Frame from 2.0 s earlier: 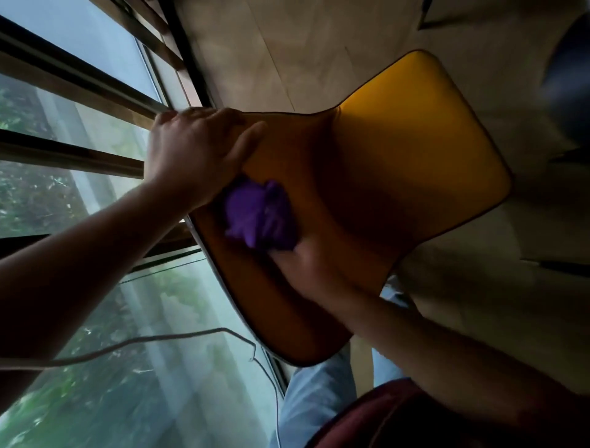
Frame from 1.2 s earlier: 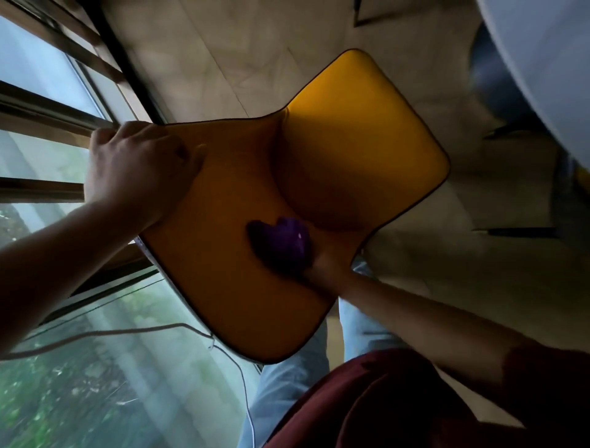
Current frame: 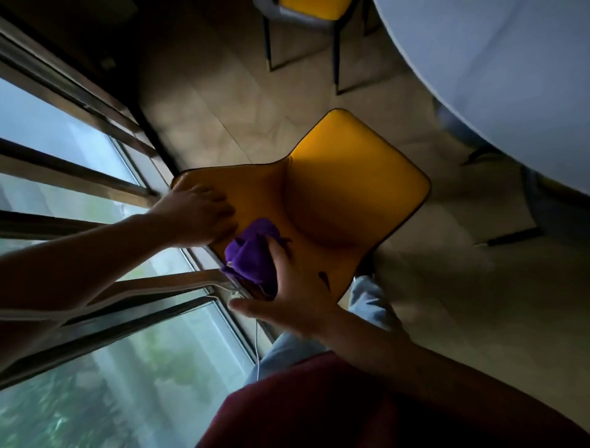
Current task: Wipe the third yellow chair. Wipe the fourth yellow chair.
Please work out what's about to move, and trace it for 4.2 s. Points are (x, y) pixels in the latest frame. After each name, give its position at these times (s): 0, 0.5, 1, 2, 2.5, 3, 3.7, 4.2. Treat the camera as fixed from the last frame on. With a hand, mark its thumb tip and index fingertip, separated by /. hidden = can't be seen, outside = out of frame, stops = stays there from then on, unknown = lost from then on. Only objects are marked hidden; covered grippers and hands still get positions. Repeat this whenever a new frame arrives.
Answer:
purple cloth: (253, 254) (228, 249) (358, 155) (518, 74) outside outside outside outside
yellow chair with dark legs: (300, 217) (287, 204) (364, 154) (405, 171) (397, 166) stops
yellow chair with dark legs: (309, 13) (309, 13) (309, 13) (309, 13) (309, 13) (309, 13) (309, 13) outside
left hand: (233, 224)/(224, 218) (205, 211)/(208, 206) (332, 110)/(303, 130) (468, 60)/(434, 73) outside outside outside outside
right hand: (233, 303)/(263, 236) (238, 299)/(244, 234) (348, 200)/(378, 151) (500, 93)/(520, 79) outside outside outside outside

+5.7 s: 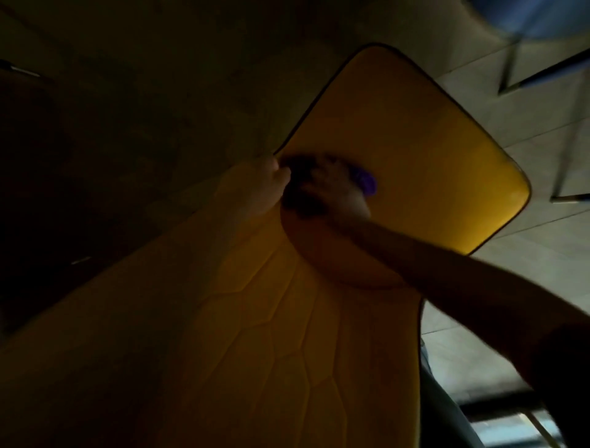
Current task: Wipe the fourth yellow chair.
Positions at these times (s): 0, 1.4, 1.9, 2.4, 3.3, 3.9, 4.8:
purple cloth: (321, 185) (372, 238) (439, 148) (284, 198) (392, 311) (279, 297) outside
yellow chair with dark legs: (327, 259) (316, 251) (320, 262) (326, 278) (320, 285) (319, 289) (309, 397)
left hand: (286, 188)/(278, 178) (289, 197)/(277, 184) (265, 226)/(254, 206) (164, 269)/(150, 252) (221, 260)/(182, 225) (216, 273)/(178, 230) outside/(190, 424)
right hand: (315, 212)/(304, 187) (382, 262)/(367, 245) (439, 176)/(460, 151) (280, 210)/(293, 193) (394, 334)/(399, 297) (291, 320)/(294, 283) outside

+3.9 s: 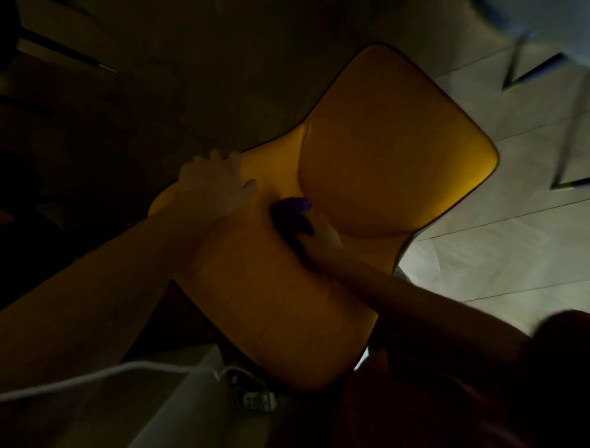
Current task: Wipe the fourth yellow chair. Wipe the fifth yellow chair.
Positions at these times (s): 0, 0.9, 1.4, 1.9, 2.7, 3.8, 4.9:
purple cloth: (292, 218) (274, 338) (268, 366) (291, 327) outside hidden outside
yellow chair with dark legs: (323, 222) (349, 180) (345, 179) (346, 166) (469, 80) (418, 92) (418, 92)
left hand: (252, 180)/(230, 155) (223, 286)/(235, 249) (196, 318)/(220, 270) (204, 291)/(218, 247) outside unknown
right hand: (299, 233)/(304, 211) (259, 350)/(293, 304) (249, 371)/(295, 362) (268, 337)/(321, 331) outside unknown

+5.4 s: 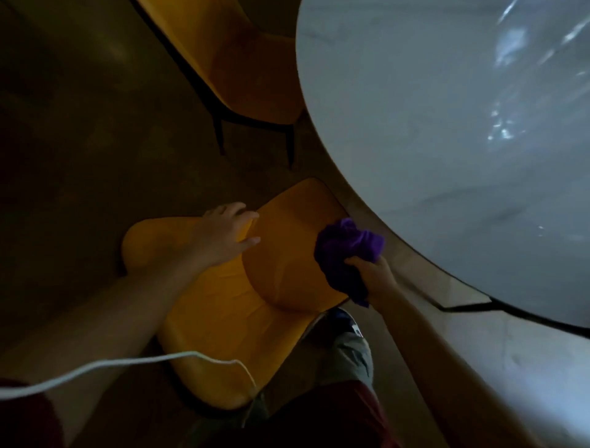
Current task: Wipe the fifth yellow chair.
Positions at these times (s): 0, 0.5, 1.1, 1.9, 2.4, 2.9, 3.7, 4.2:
purple cloth: (347, 256) (358, 259) (329, 212) (330, 250) (277, 241) (259, 251) (331, 217) (252, 219)
yellow chair with dark legs: (254, 282) (255, 291) (252, 296) (253, 302) (255, 303) (257, 303) (252, 303) (263, 295)
left hand: (258, 238)/(255, 215) (254, 228)/(256, 215) (246, 229)/(243, 220) (244, 230)/(239, 225) (246, 229)/(240, 225) (249, 232)/(243, 225) (248, 230)/(245, 223) (198, 230)/(191, 221)
right hand: (343, 259)/(347, 251) (350, 261)/(361, 262) (317, 210)/(330, 203) (324, 266)/(326, 248) (282, 271)/(273, 256) (243, 258)/(248, 240) (320, 223)/(342, 218) (235, 238)/(247, 226)

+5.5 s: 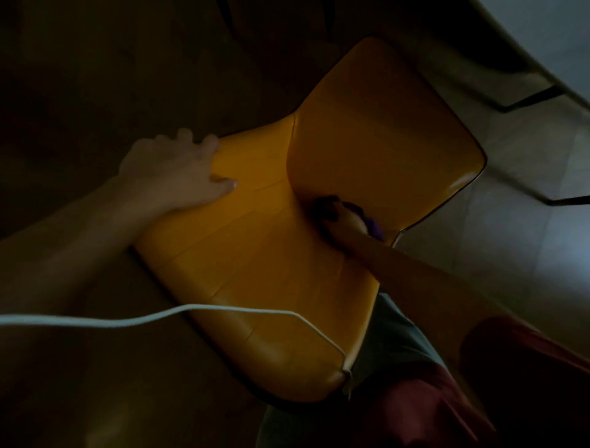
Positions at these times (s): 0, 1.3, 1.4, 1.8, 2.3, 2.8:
purple cloth: (343, 216) (243, 302) (245, 338) (260, 352) (346, 270) outside
yellow chair with dark legs: (313, 212) (216, 238) (206, 246) (203, 269) (288, 196) (515, 62)
left hand: (235, 181)/(215, 140) (159, 272)/(188, 240) (156, 267)/(183, 238) (161, 321)/(185, 253) (247, 208)/(241, 180) outside
right hand: (323, 219)/(329, 205) (220, 323)/(256, 290) (188, 337)/(248, 308) (232, 355)/(284, 340) (331, 268)/(374, 267) outside

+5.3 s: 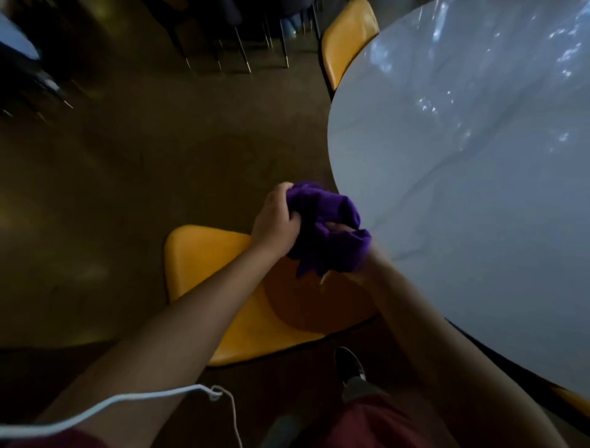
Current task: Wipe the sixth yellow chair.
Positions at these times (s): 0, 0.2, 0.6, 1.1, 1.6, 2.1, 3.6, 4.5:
purple cloth: (326, 227) (327, 226) (329, 274) (336, 289) (322, 227) (286, 299) (263, 238) (282, 311)
left hand: (297, 206)/(295, 186) (268, 203)/(264, 179) (259, 248)/(263, 234) (265, 250)/(266, 242) (269, 247)/(267, 240) (275, 239)/(271, 236) (257, 213)/(246, 221) (256, 250)/(243, 241)

